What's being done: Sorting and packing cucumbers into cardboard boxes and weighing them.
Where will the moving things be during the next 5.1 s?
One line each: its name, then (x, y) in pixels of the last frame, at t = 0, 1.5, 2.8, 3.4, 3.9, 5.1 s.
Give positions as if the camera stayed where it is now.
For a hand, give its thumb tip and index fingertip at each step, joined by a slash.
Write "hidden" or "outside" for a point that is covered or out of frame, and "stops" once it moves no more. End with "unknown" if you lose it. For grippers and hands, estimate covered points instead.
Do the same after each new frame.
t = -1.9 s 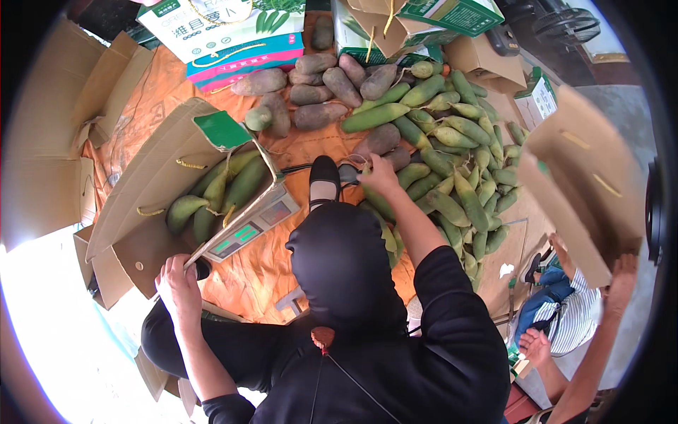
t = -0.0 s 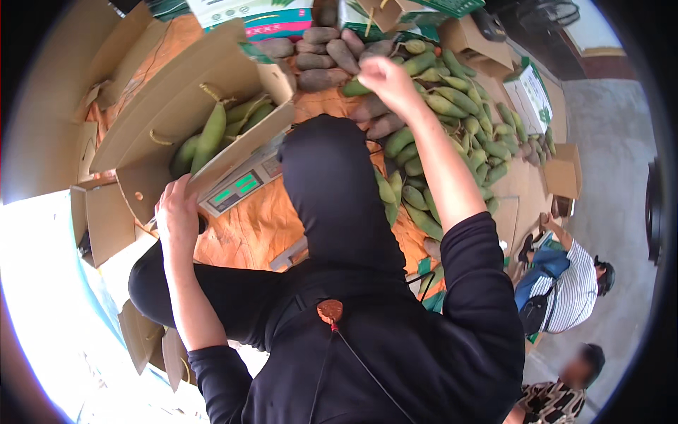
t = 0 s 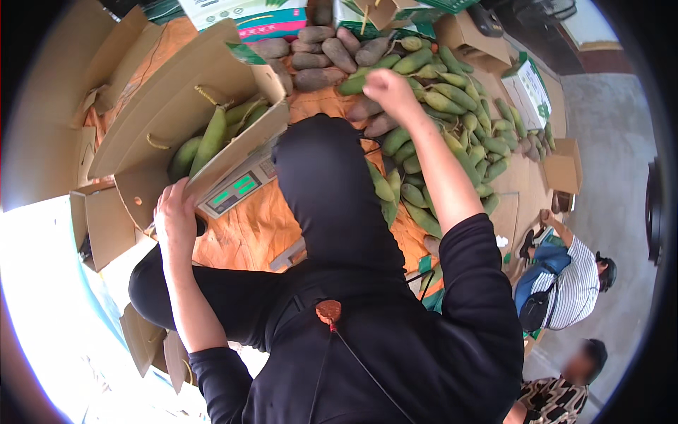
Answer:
green cucumber with a pale end: hidden (389, 81) (228, 109) stops
long green cucumber: hidden hidden hidden hidden (382, 200) (415, 78)
left hand: (189, 199)/(184, 179) (193, 189)/(183, 176) (178, 188)/(169, 179) (164, 198)/(157, 186) (149, 196)/(145, 188) (161, 190)/(157, 181)
right hand: (363, 89)/(368, 79) (414, 105)/(391, 103) (391, 151)/(387, 148) (380, 180)/(378, 179) (364, 196)/(367, 185) (408, 87)/(421, 63)

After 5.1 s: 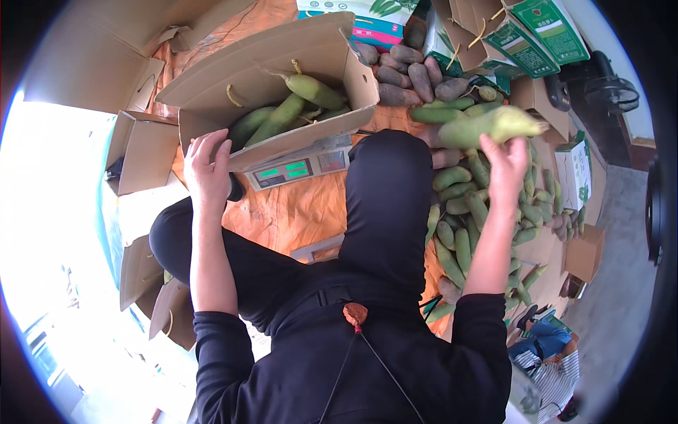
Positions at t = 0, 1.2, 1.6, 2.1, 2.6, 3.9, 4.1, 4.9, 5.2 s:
long green cucumber: (487, 127) (312, 127) stops
green and white cardboard box: (159, 291) (159, 291) (159, 291) (159, 291) (159, 291) (216, 330) (245, 342) (237, 371) (237, 371)
left hand: (225, 143)/(223, 133) (227, 140)/(223, 130) (221, 139)/(218, 129) (219, 140)/(215, 131) (176, 155)/(167, 142) (272, 345)/(269, 348) (295, 371)/(294, 371) (180, 305)/(170, 306) (187, 244)/(179, 250)
right hand: (485, 134)/(501, 117) (361, 51)/(377, 31) (350, 58)/(374, 34) (369, 59)/(374, 42) (359, 52)/(364, 49) (370, 48)/(374, 47) (371, 48)/(376, 46) (374, 55)/(378, 53) (367, 57)/(372, 55)

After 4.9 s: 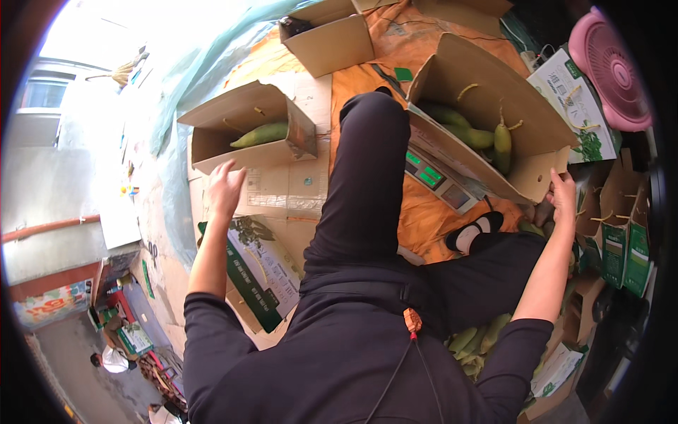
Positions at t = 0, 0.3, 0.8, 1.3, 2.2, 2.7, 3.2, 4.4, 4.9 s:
open cardboard box with yellow handles: (487, 127) (487, 127) (487, 127) (487, 127) (483, 123) (460, 65) (280, 68) (261, 160) (250, 148)
green cucumber with a pale end: (502, 146) (502, 146) (502, 146) (502, 146) (502, 146) (491, 94) hidden hidden hidden
long green cucumber: (482, 166) (482, 166) (482, 166) (482, 166) (482, 166) (475, 118) hidden hidden hidden
green and white cardboard box: (252, 129) (248, 133) (252, 178) (259, 222) (275, 227) stops
left hand: (242, 170)/(230, 162) (298, 135)/(282, 132) (270, 228)/(263, 231) (277, 297)/(274, 296) (423, 86)/(413, 74) (375, 29)/(363, 27) (222, 73)/(223, 74) (222, 147)/(218, 136) (230, 71)/(227, 61)
right hand: (552, 168)/(552, 167) (549, 165)/(549, 165) (547, 167)/(549, 165) (540, 173)/(543, 170) (534, 166)/(542, 161) (550, 110)/(553, 104) (339, 91)/(358, 69) (401, 121)/(399, 110) (570, 169)/(571, 160)

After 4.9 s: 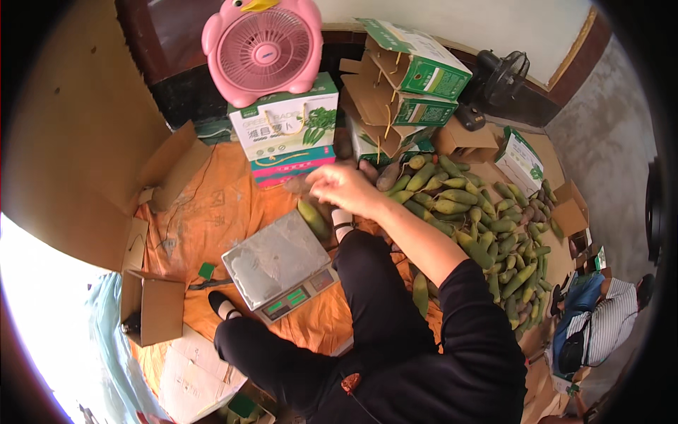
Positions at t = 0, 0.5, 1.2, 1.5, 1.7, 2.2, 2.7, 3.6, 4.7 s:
green and white box with yellow handles: (415, 59) (417, 61) (416, 63) (437, 73) (437, 90) (277, 188) (237, 254) (259, 252) (261, 257)
long green cucumber: (421, 295) (421, 295) (421, 295) (421, 295) (421, 295) (421, 295) (421, 295) (414, 301) (283, 219)
left hand: (148, 400)/(138, 396) (255, 292)/(252, 273) (257, 292)/(253, 279) (261, 291)/(257, 277) (257, 291)/(252, 277) (267, 297)/(240, 260) (252, 311)/(247, 306) (256, 302)/(253, 296) (266, 301)/(265, 295)
right hand: (313, 192)/(308, 183) (401, 92)/(413, 85) (414, 76)/(421, 81) (475, 81)/(473, 86) (512, 94)/(494, 83) (373, 154)/(364, 165) (331, 185)/(321, 173) (413, 302)/(424, 296) (324, 235)/(306, 198)

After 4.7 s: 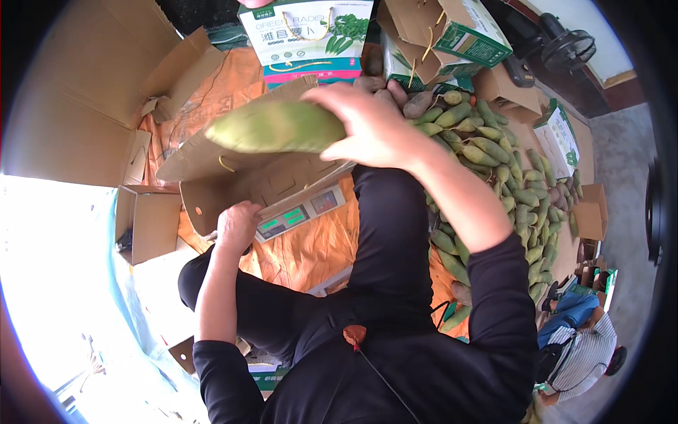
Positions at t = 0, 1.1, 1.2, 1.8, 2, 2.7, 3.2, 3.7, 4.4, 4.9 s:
green and white box with yellow handles: (260, 170) (255, 159) (254, 158) (261, 162) (262, 162) (252, 153) (257, 161) (261, 162) (259, 160) (264, 163)
long green cucumber: (278, 127) (295, 158) stops
thick green cucumber: hidden hidden hidden hidden hidden hidden (460, 214) (462, 193) (259, 149) (310, 168)
long tapered green cucumber: hidden (463, 181) (463, 181) (463, 181) (463, 181) (442, 182) stops
right hand: (328, 153)/(313, 105) (349, 151)/(348, 130) (371, 144)/(372, 125) (383, 135)/(388, 117) (348, 136)/(352, 108) (442, 190)/(448, 180) (462, 209)/(462, 201) (471, 192)/(485, 176) (260, 141)/(273, 114) (387, 22)/(383, 14)

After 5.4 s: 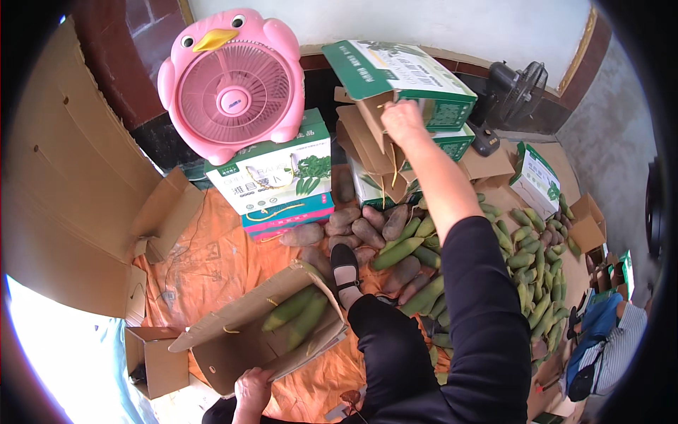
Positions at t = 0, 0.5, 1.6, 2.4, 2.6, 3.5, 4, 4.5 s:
green and white box with yellow handles: (265, 329) (263, 331) (258, 330) (249, 324) (245, 322) (251, 331) stops
long tapered green cucumber: (424, 297) (424, 297) (424, 297) (424, 297) (424, 297) (425, 294) (418, 294) (375, 267)
right hand: (393, 119)/(393, 115) (415, 120)/(415, 121) (322, 280)/(315, 264) (393, 341)/(390, 335) (409, 364)/(406, 360) (422, 289)/(436, 285) (413, 296)/(427, 291) (378, 252)/(371, 252)

